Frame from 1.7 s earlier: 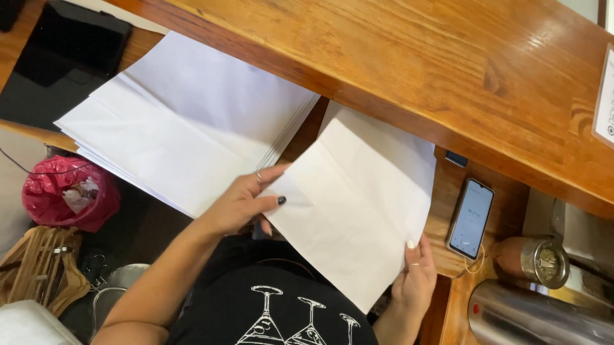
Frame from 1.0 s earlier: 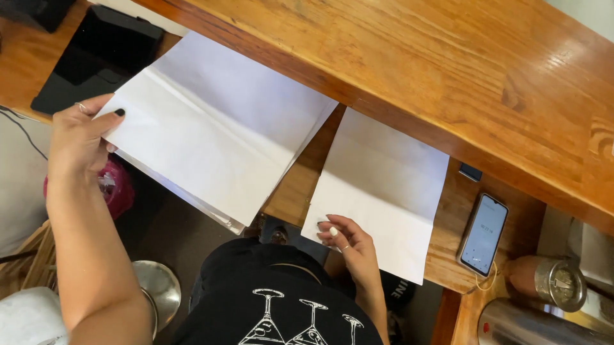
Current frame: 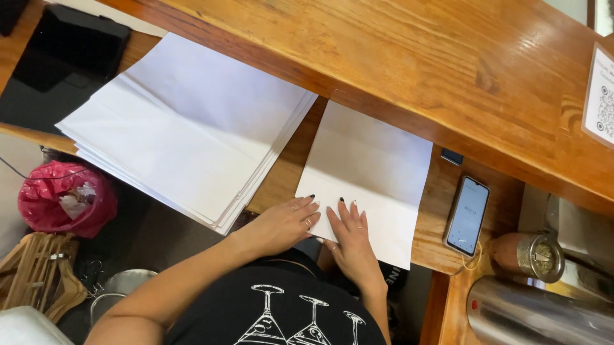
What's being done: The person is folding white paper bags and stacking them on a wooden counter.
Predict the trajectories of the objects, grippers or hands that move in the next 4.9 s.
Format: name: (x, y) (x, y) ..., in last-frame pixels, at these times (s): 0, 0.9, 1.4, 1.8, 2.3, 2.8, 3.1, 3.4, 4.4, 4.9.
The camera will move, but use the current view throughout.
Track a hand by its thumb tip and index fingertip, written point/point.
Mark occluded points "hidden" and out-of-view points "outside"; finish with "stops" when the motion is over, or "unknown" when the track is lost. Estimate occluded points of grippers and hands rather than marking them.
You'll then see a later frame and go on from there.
white paper bag: (365, 182) (392, 192) (357, 196) (264, 165) (187, 135) (219, 144) (303, 173) (355, 189) (365, 184) (366, 183)
stack of white paper bags: (187, 132) (187, 132) (187, 132) (187, 132) (187, 132) (217, 144) (303, 173) (355, 190) (364, 187) (366, 186)
left hand: (310, 234)/(318, 214) (319, 224)/(324, 194) (307, 207)/(325, 156) (201, 147)/(213, 106) (106, 87)/(95, 65) (179, 104)/(151, 90) (262, 151)/(248, 140) (312, 167)/(307, 160) (311, 207)/(307, 164) (321, 232)/(307, 170)
right hand: (326, 239)/(328, 210) (403, 256)/(383, 230) (387, 251)/(412, 221) (327, 220)/(332, 200) (257, 189)/(262, 167) (286, 189)/(302, 157) (362, 206)/(372, 186) (412, 218)/(414, 201) (414, 231)/(426, 222) (410, 234)/(426, 221)

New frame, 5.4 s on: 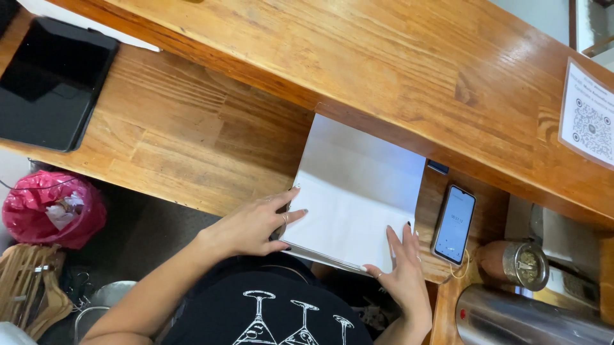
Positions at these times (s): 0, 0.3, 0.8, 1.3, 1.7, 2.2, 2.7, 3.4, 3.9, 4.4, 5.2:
white paper bag: (355, 192) (354, 192) (355, 191) (358, 193) (358, 193) (358, 193) (358, 195) (366, 197) (325, 183) (227, 155) (213, 149)
left hand: (284, 249)/(304, 212) (283, 246)/(304, 212) (288, 243)/(300, 200) (298, 250)/(300, 204) (297, 246)/(305, 203) (302, 244)/(307, 218) (300, 236)/(305, 216) (311, 262)/(310, 191) (274, 206)/(275, 216) (169, 190)/(162, 156) (150, 188)/(145, 161)
right hand: (366, 266)/(389, 227) (364, 269)/(388, 227) (364, 253)/(390, 225) (328, 260)/(349, 221) (317, 258)/(337, 217) (320, 252)/(339, 218) (340, 247)/(331, 224) (367, 251)/(347, 220) (328, 260)/(296, 229) (317, 241)/(320, 220) (307, 255)/(311, 214)

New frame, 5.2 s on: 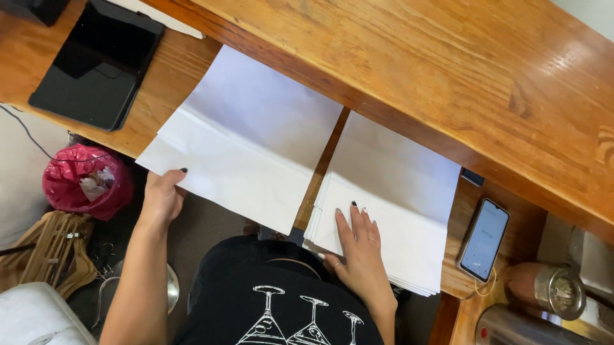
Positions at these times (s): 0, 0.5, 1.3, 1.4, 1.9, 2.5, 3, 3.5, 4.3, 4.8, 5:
white paper bag: (386, 199) (386, 199) (386, 199) (386, 199) (386, 199) (398, 200) (403, 199) (398, 201) (375, 195) (368, 198) (344, 187)
left hand: (184, 173)/(180, 146) (166, 155)/(169, 172) (263, 246)/(293, 188) (257, 241)/(289, 189) (271, 246)/(291, 186) (332, 244)/(347, 205) (335, 232)/(329, 200) (334, 219)/(344, 199) (304, 189)/(313, 174) (274, 171)/(296, 153) (302, 211)/(306, 189)
right hand: (329, 254)/(337, 214) (333, 252)/(338, 215) (334, 252)/(342, 215) (333, 252)/(343, 216) (333, 252)/(345, 218) (363, 237)/(359, 227) (393, 236)/(393, 225) (369, 250)/(368, 241) (411, 249)/(427, 238) (398, 247)/(405, 229) (376, 239)/(386, 222)

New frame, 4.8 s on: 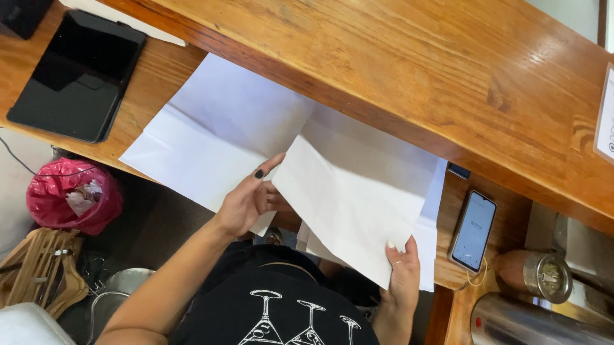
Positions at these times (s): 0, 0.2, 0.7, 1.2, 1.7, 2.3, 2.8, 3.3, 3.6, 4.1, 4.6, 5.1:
white paper bag: (357, 196) (333, 187) (222, 140) (220, 139) (218, 138) (221, 139) (229, 143) (244, 137) stops
white paper bag: hidden (377, 198) (377, 198) (377, 198) (377, 198) (377, 198) (377, 198) (377, 198) (380, 195) (390, 197) (376, 196) (316, 186)
left hand: (261, 174)/(283, 155) (292, 213)/(295, 191) (183, 175)/(181, 159) (184, 176)/(182, 158) (181, 175)/(179, 162) (186, 178)/(186, 162) (121, 170)/(120, 189) (302, 250)/(300, 191) (298, 265)/(308, 209) (320, 236)/(323, 211) (328, 212)/(331, 194) (246, 191)/(255, 155)
right hand: (389, 242)/(395, 225) (367, 236)/(376, 219) (353, 234)/(360, 212) (349, 232)/(353, 213) (349, 233)/(350, 214) (349, 232)/(351, 214) (359, 239)/(362, 226) (325, 260)/(342, 219) (332, 250)/(337, 220) (369, 230)/(365, 223) (327, 244)/(325, 238) (428, 260)/(419, 247)

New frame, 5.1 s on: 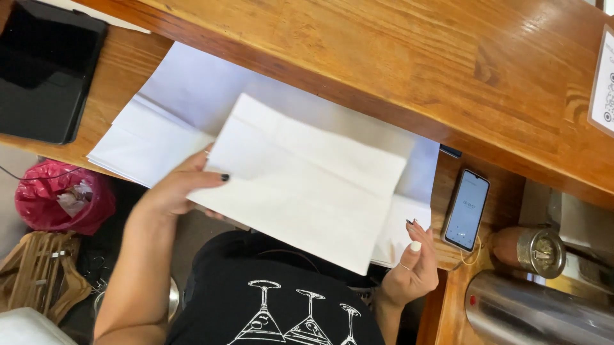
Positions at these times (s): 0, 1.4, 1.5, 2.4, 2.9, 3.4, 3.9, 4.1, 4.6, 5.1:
white paper bag: (299, 174) (205, 135) (200, 132) (200, 132) (200, 132) (200, 132) (200, 132) hidden hidden hidden
white paper bag: (411, 196) (411, 196) (411, 196) (369, 182) (378, 185) (375, 193) (289, 159) (226, 146) (188, 131) (194, 133)
left hand: (225, 184)/(235, 145) (78, 146)/(68, 124) (68, 148)/(37, 119) (306, 241)/(303, 182) (305, 206)/(306, 178) (316, 207)/(321, 167) (215, 159)/(218, 112) (150, 133)/(159, 89) (105, 105)/(118, 79) (112, 115)/(123, 93)
right hand: (416, 245)/(408, 231) (354, 226)/(367, 206) (346, 229)/(362, 206) (350, 222)/(344, 216) (374, 255)/(359, 220) (336, 285)/(340, 240) (375, 241)/(396, 212) (326, 242)/(341, 205) (330, 236)/(339, 209) (337, 232)/(345, 207)

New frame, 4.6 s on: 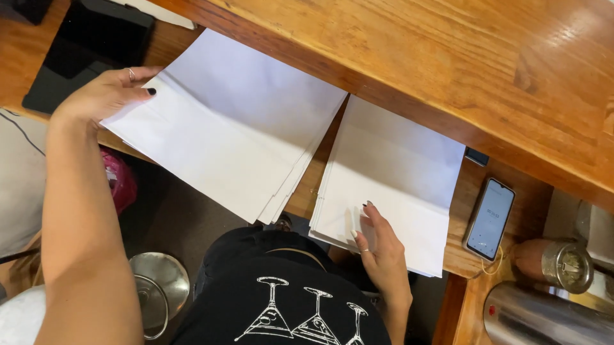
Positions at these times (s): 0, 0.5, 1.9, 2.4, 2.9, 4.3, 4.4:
white paper bag: (392, 183) (392, 183) (405, 185) (422, 191) (407, 188) (232, 127) (231, 125)
left hand: (151, 96)/(163, 72) (157, 105)/(166, 86) (326, 238)/(330, 178) (350, 223)/(336, 210) (356, 224)/(370, 194) (143, 101)/(135, 67) (102, 82)/(102, 71)
right hand: (357, 234)/(366, 208) (363, 231)/(372, 207) (361, 232)/(361, 208) (409, 249)/(402, 223) (398, 256)/(387, 233) (301, 194)/(313, 165) (296, 195)/(308, 164)

